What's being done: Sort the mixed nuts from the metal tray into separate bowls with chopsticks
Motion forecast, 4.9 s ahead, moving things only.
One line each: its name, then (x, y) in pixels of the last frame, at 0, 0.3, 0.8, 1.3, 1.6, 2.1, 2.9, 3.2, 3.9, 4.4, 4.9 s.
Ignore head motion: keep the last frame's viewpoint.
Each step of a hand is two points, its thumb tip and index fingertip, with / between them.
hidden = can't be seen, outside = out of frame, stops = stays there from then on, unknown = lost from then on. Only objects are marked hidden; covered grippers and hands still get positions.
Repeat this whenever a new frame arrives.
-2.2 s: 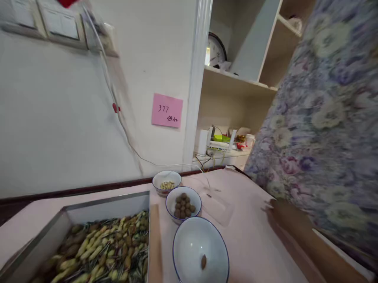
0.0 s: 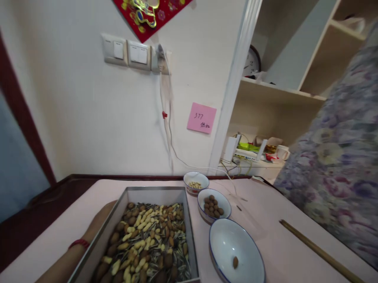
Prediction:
pair of wooden chopsticks: (320, 252) (320, 252) (320, 252) (251, 237) (190, 224) (190, 223) (221, 211) (270, 197) (204, 228) (193, 233) (215, 219)

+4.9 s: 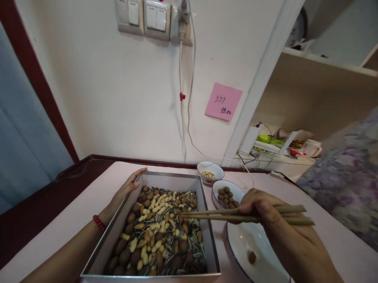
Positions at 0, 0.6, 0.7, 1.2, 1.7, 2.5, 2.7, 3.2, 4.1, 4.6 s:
pair of wooden chopsticks: (245, 215) (227, 217) (224, 216) (233, 214) (305, 195) (255, 240) (253, 243) (241, 244) (329, 200) (287, 220)
right hand: (256, 198)/(243, 213) (224, 204)/(230, 228) (222, 203)/(230, 227) (236, 200)/(232, 220) (305, 178)/(297, 188) (260, 228)/(245, 236) (255, 227)/(243, 249) (233, 229)/(233, 253) (330, 182)/(315, 192) (302, 207)/(277, 209)

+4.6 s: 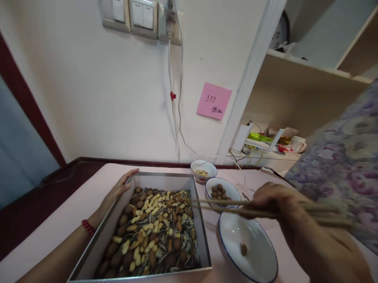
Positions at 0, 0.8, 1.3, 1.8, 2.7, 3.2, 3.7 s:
pair of wooden chopsticks: (269, 211) (231, 223) (325, 200) (274, 220) (225, 221) (241, 221) (257, 222)
right hand: (281, 197)/(260, 201) (225, 205)/(224, 227) (324, 185)/(309, 190) (262, 208)/(247, 219) (214, 208)/(224, 234) unknown

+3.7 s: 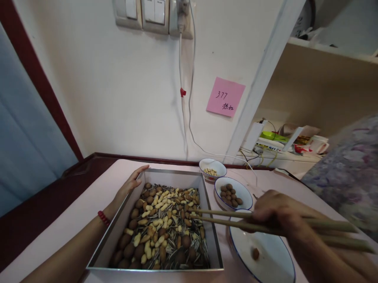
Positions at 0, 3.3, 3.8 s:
pair of wooden chopsticks: (278, 226) (332, 199) hidden
right hand: (267, 209)/(252, 217) (327, 183)/(316, 191) unknown

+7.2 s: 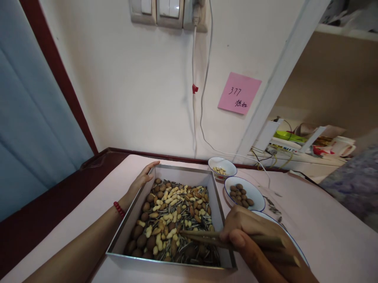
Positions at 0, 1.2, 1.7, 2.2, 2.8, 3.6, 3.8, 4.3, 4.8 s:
pair of wooden chopsticks: (237, 242) hidden (376, 210) (284, 225) (239, 221) (237, 224) (241, 226) (237, 222) (236, 220)

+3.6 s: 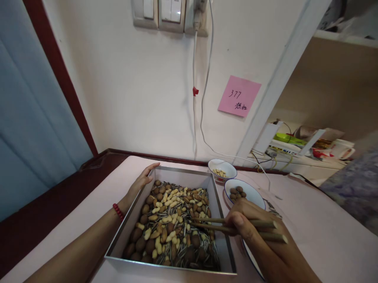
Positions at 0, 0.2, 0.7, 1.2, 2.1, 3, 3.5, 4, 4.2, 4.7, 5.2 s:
pair of wooden chopsticks: (237, 227) (241, 229) (237, 225) (236, 224) (240, 226) (233, 220) (271, 219) (338, 203) outside (240, 220) (256, 215)
right hand: (235, 215)/(241, 234) (235, 216)/(242, 241) (233, 207)/(242, 235) (234, 209)/(239, 233) (233, 212)/(240, 237) (230, 204)/(232, 229) (274, 210)/(258, 216) (333, 185)/(321, 193) outside/(345, 194) (238, 206)/(233, 226) (269, 200)/(252, 211)

